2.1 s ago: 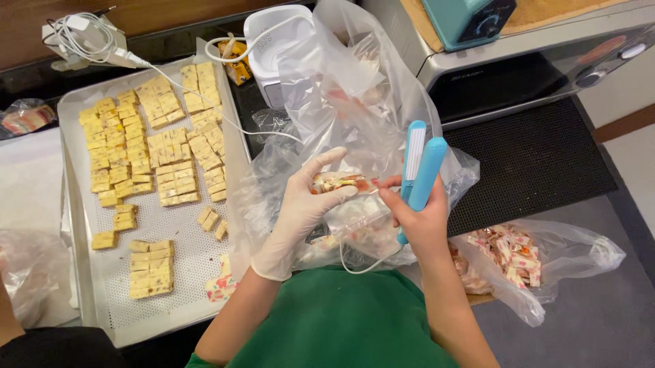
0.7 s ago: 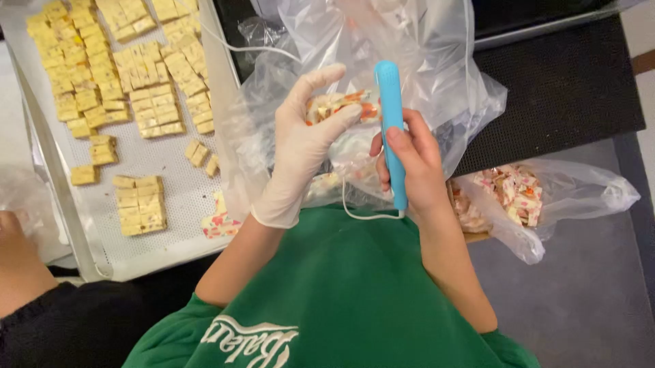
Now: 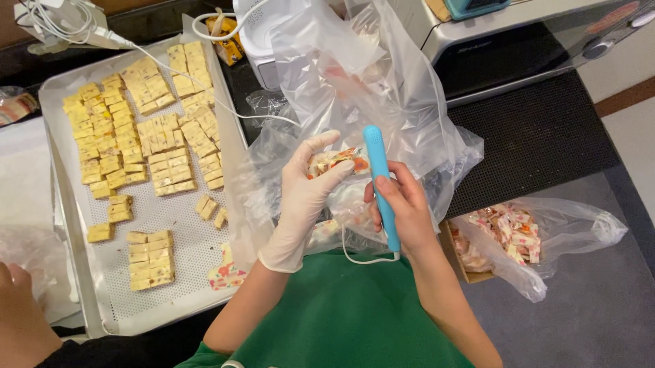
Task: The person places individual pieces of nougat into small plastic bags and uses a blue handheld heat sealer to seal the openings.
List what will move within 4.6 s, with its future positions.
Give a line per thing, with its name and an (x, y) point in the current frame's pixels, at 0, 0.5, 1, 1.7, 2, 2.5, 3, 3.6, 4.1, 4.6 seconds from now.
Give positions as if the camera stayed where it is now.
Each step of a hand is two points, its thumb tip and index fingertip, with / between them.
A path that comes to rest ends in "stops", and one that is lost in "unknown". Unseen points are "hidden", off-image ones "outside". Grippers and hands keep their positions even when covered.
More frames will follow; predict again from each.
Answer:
blue handheld heat sealer: (382, 188) (558, 233) (557, 238) (432, 193) (416, 186) (438, 177) (409, 187) (408, 168) (373, 197) (411, 195)
nougat in small printed bag: (339, 163) (568, 200) hidden hidden hidden hidden hidden hidden hidden hidden
nougat in small printed bag: hidden hidden hidden (323, 203) (359, 198) (366, 196) (359, 197) (350, 195) (333, 184) (371, 175)
left hand: (353, 166)/(332, 133) (323, 221)/(319, 222) (341, 236)/(323, 231) (325, 221)/(322, 188) (362, 214)/(361, 195) (378, 212)/(376, 184) (373, 209)/(368, 186) (352, 200)/(349, 195) (348, 186)/(344, 181) (348, 180)/(341, 169)
right hand: (381, 177)/(372, 170) (575, 223)/(565, 224) (580, 231)/(558, 234) (431, 201)/(422, 181) (389, 197)/(390, 169) (396, 193)/(417, 159) (381, 214)/(388, 172) (380, 193)/(399, 160) (375, 189)/(357, 185) (419, 184)/(405, 179)

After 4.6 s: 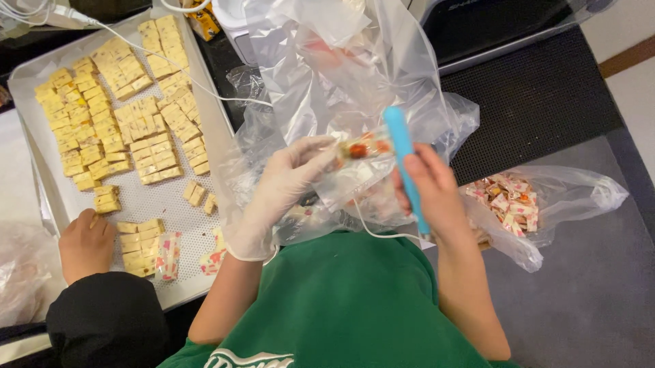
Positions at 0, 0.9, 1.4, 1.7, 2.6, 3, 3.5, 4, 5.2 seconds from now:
blue handheld heat sealer: (406, 169) (558, 226) (577, 210) (554, 180) (441, 169) (441, 162) (428, 159) (436, 152) (416, 181)
nougat in small printed bag: hidden hidden (242, 162) (263, 140) (354, 116) (364, 120) (373, 134) (374, 134) (375, 160)
left hand: (338, 155)/(332, 145) (298, 212)/(293, 203) (251, 173)/(250, 157) (274, 151)/(273, 141) (375, 124)/(369, 99) (390, 125)/(381, 109) (394, 134)/(389, 131) (384, 132)/(377, 123) (394, 170)/(384, 166)
right hand: (415, 156)/(400, 152) (582, 223)/(555, 219) (604, 209)/(564, 202) (578, 176)/(540, 165) (460, 173)/(413, 138) (461, 162)/(415, 137) (446, 161)/(408, 136) (399, 158)/(423, 129) (420, 173)/(397, 162)

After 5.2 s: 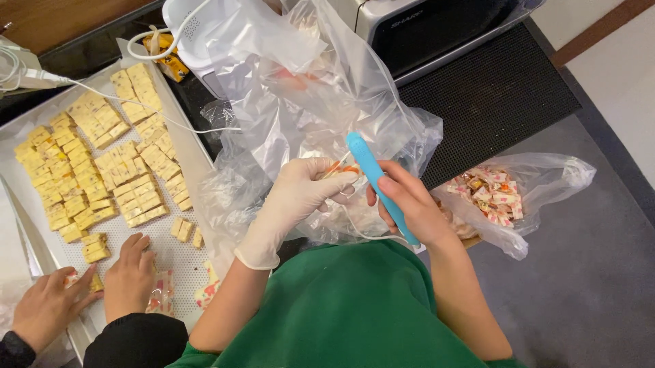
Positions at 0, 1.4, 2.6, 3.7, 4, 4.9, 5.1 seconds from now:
blue handheld heat sealer: (381, 186) (532, 215) (518, 181) (406, 170) (402, 171) (386, 183) (383, 187)
nougat in small printed bag: hidden hidden (241, 190) (348, 186) (348, 185) (347, 170) (341, 173)
left hand: (358, 179)/(351, 175) (291, 211)/(288, 216) (246, 202)/(231, 190) (368, 199)/(358, 161) (369, 197)/(356, 161) (351, 174)/(335, 145) (354, 179)/(335, 146)
right hand: (382, 178)/(361, 170) (555, 207)/(535, 206) (538, 172)/(511, 167) (377, 194)/(390, 158) (378, 191)/(393, 159) (392, 174)/(368, 169) (382, 177)/(363, 167)

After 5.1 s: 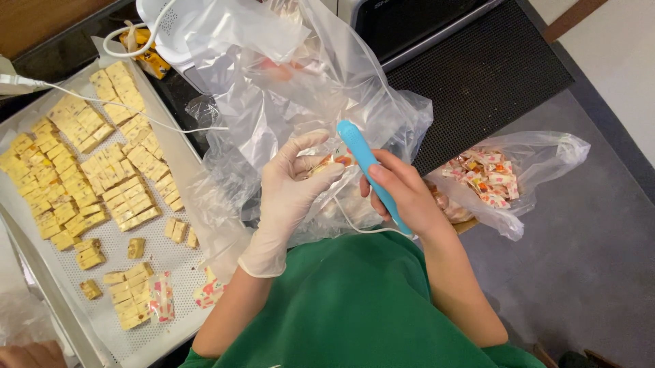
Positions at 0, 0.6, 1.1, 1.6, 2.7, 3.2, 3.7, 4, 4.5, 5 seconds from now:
blue handheld heat sealer: (374, 176) (374, 179) (395, 176) (546, 187) (477, 151) (428, 153) (370, 167) (356, 175) (363, 170) (374, 166)
nougat in small printed bag: (330, 164) (330, 163) (358, 162) (546, 160) hidden hidden hidden hidden hidden hidden
nougat in small printed bag: hidden hidden hidden hidden hidden (250, 205) (264, 181) (284, 178) (311, 184) (314, 179)
left hand: (343, 169)/(323, 136) (342, 169)/(322, 138) (341, 165)/(325, 139) (287, 194)/(274, 194) (293, 232)/(290, 214) (266, 218)/(249, 193) (266, 188)/(243, 147) (284, 174)/(285, 144) (324, 192)/(316, 155) (328, 187)/(316, 146)
right hand: (372, 166)/(352, 156) (369, 169)/(354, 164) (401, 161)/(387, 157) (569, 177)/(549, 176) (493, 139)/(473, 133) (434, 140)/(423, 132) (368, 162)/(359, 146) (356, 171)/(347, 153) (374, 178)/(344, 148) (380, 167)/(354, 149)

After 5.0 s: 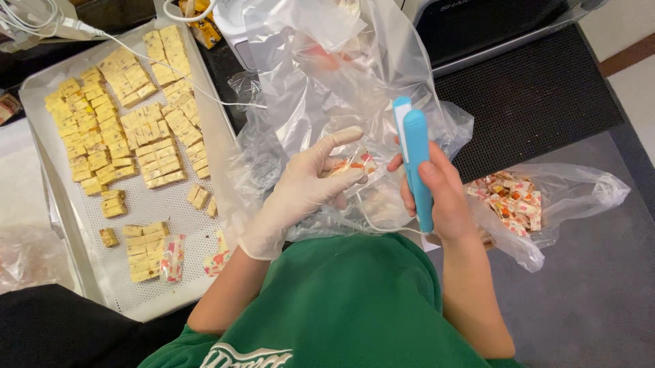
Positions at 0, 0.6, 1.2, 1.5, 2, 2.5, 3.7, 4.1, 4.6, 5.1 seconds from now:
blue handheld heat sealer: (414, 164) (390, 184) (391, 186) (389, 185) (390, 185) (545, 177) (572, 229) (543, 205) (441, 180) (446, 175)
nougat in small printed bag: (351, 166) (345, 166) (344, 167) (346, 168) (353, 173) (531, 142) hidden hidden hidden hidden
crumpled clear plastic bag of nougat packets: (353, 202) (353, 202) (353, 202) (353, 202) (353, 202) (353, 202) (353, 202) (353, 202) (353, 202) (362, 185)
left hand: (365, 176)/(359, 134) (356, 173)/(343, 124) (362, 174)/(342, 123) (366, 178)/(345, 127) (361, 179)/(350, 127) (313, 170)/(316, 166) (339, 182)/(354, 182) (381, 206)/(379, 198) (382, 200)/(376, 187) (360, 195)/(356, 184)
right hand: (422, 164)/(396, 144) (388, 172)/(369, 170) (385, 174)/(371, 172) (384, 173)/(370, 172) (386, 172)/(371, 171) (561, 166)/(542, 168) (604, 226)/(555, 212) (576, 196)/(529, 188) (431, 173)/(441, 168) (418, 182)/(447, 178)

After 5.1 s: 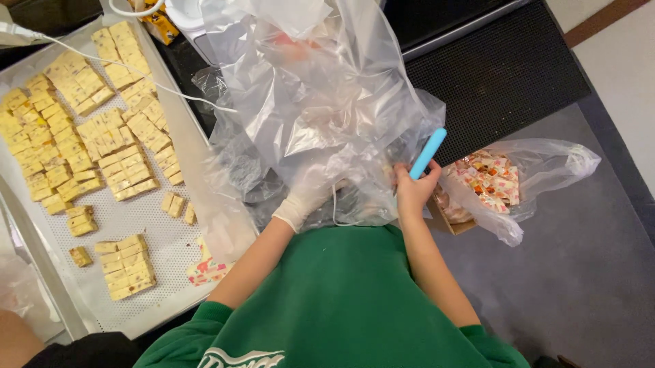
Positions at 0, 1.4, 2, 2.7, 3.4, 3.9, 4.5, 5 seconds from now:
blue handheld heat sealer: (426, 156) (371, 135) (432, 153) (415, 142) (372, 165) (369, 165) (369, 164) (363, 166)
nougat in small printed bag: hidden hidden (286, 172) (286, 172) (286, 172) (287, 184) (164, 231) (157, 279)
large empty clear plastic bag: (317, 82) (299, 84) outside outside hidden hidden hidden hidden
crumpled clear plastic bag of nougat packets: (343, 174) (318, 154) stops
left hand: (343, 183)/(338, 173) (311, 194)/(301, 172) (299, 3)/outside (139, 7)/outside (295, 182)/(297, 164) (282, 197)/(279, 182) (176, 243)/(156, 238) (301, 206)/(290, 198)
right hand: (399, 165)/(428, 159) (355, 163)/(365, 134) (402, 163)/(425, 136) (390, 151)/(408, 121) (352, 182)/(367, 156) (349, 182)/(362, 157) (351, 180)/(362, 158) (345, 185)/(355, 158)

